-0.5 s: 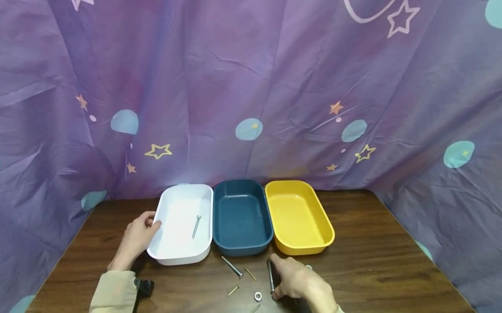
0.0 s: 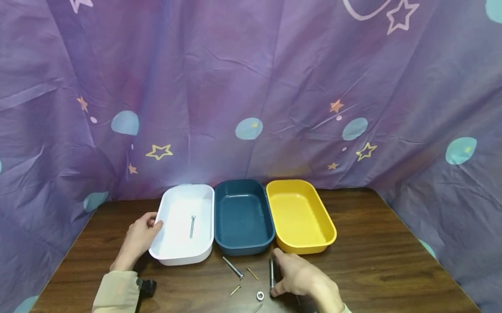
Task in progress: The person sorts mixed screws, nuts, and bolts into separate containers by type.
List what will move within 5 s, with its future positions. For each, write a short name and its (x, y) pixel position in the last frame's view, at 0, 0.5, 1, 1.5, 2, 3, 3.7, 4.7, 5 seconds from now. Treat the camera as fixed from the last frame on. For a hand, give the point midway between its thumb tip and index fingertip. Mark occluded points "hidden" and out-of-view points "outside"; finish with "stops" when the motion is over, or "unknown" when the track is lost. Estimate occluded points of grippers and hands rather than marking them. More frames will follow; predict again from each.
long silver bolt: (272, 274) (265, 265) (261, 263) (250, 260) (230, 251) (187, 228) (180, 224) (168, 232) (168, 232)
right hand: (279, 275) (271, 265) (267, 261) (256, 257) (236, 251) (197, 225) (189, 224) (181, 214) (189, 211)

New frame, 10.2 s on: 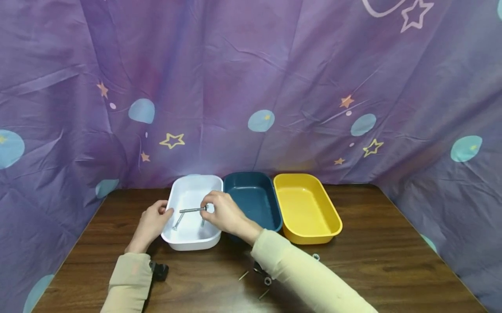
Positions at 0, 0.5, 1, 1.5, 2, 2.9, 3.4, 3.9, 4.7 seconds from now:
long silver bolt: (193, 210) (187, 200) (184, 199) (182, 203) (192, 204) stops
right hand: (210, 209) (203, 200) (201, 199) (196, 195) (196, 198) (212, 202) (236, 203) (273, 198) (327, 188)

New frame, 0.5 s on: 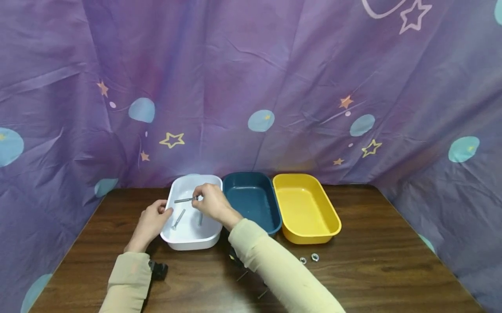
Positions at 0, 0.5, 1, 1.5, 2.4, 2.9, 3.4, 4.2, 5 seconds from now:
right hand: (203, 200) (201, 199) (196, 194) (195, 198) (211, 201) (235, 202) (272, 197) (326, 188) (330, 198)

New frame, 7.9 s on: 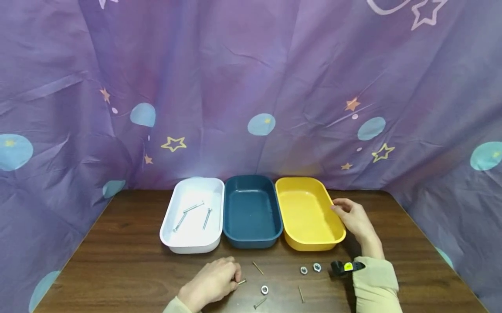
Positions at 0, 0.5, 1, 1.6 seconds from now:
small brass screw: (242, 282) (236, 282) (241, 278) (245, 254)
left hand: (244, 280) (239, 279) (245, 275) (248, 252)

